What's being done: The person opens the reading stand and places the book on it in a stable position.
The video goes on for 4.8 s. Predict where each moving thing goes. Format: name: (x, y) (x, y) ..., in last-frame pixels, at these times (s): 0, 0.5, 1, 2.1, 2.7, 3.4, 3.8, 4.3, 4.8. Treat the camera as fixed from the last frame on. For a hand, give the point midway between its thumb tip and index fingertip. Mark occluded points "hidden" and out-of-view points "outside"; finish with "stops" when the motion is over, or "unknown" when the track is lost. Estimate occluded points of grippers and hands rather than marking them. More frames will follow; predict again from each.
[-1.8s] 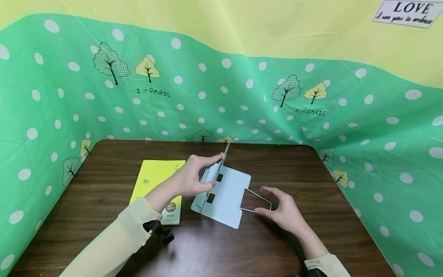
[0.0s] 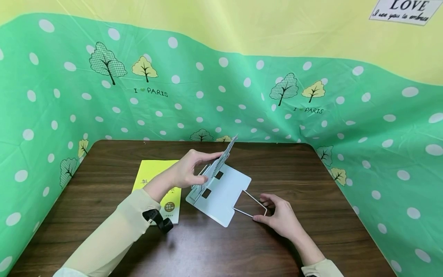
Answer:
left hand: (221, 165) (222, 165) (222, 165) (221, 165) (221, 165) (227, 169) (232, 172) (237, 176) (241, 181)
right hand: (264, 207) (263, 209) (265, 207) (260, 196) (254, 198) (247, 196) (245, 194) (242, 192) (241, 192)

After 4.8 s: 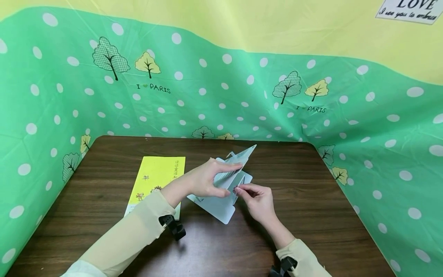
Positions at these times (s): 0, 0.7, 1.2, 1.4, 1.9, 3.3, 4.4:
light blue folding reading stand: (226, 182) (228, 186) (229, 187) (229, 188) (229, 189) (229, 190) (229, 187)
left hand: (243, 179) (250, 189) (250, 192) (251, 192) (252, 194) (252, 196) (243, 187)
right hand: (243, 190) (244, 191) (243, 190) (243, 190) (245, 191) (247, 192) (252, 194)

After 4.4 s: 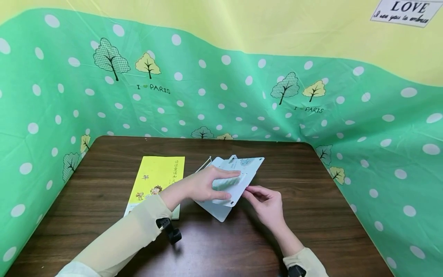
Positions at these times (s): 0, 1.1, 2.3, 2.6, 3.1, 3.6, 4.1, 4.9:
left hand: (242, 186) (233, 161) (244, 154) (251, 155) (257, 159) stops
right hand: (251, 193) (241, 212) (235, 209) (235, 208) (236, 208) (236, 209) (240, 209) (241, 209)

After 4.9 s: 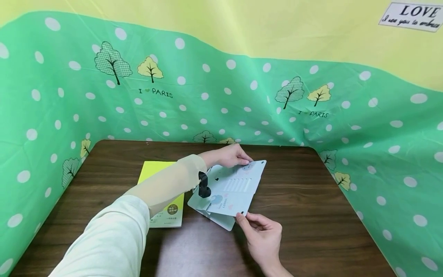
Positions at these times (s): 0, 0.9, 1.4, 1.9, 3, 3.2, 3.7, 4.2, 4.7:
left hand: (258, 163) (256, 163) (254, 163) (251, 163) (244, 161) (243, 161) (240, 161) (237, 161) (233, 162)
right hand: (246, 218) (253, 218) (258, 219) (261, 217) (271, 210) (273, 210) (276, 206) (277, 202) (278, 199)

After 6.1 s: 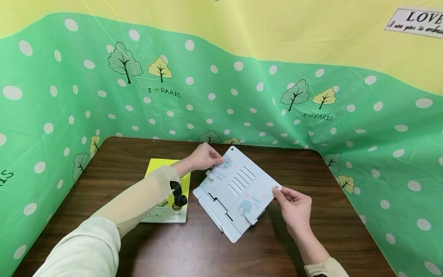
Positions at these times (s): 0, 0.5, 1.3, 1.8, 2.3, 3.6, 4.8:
left hand: (230, 163) (227, 163) (224, 164) (222, 165) (221, 166) (217, 169) (217, 171)
right hand: (282, 189) (281, 186) (280, 182) (279, 179) (278, 178) (276, 173) (276, 169)

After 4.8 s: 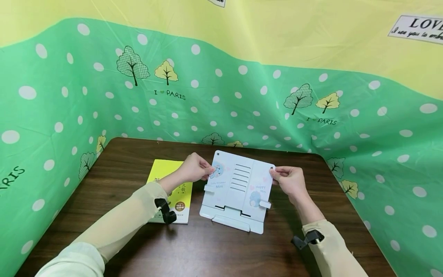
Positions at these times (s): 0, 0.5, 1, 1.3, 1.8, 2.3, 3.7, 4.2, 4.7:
left hand: (220, 172) (219, 173) (219, 174) (219, 174) (219, 174) (219, 175) (212, 175) (195, 173) (183, 174)

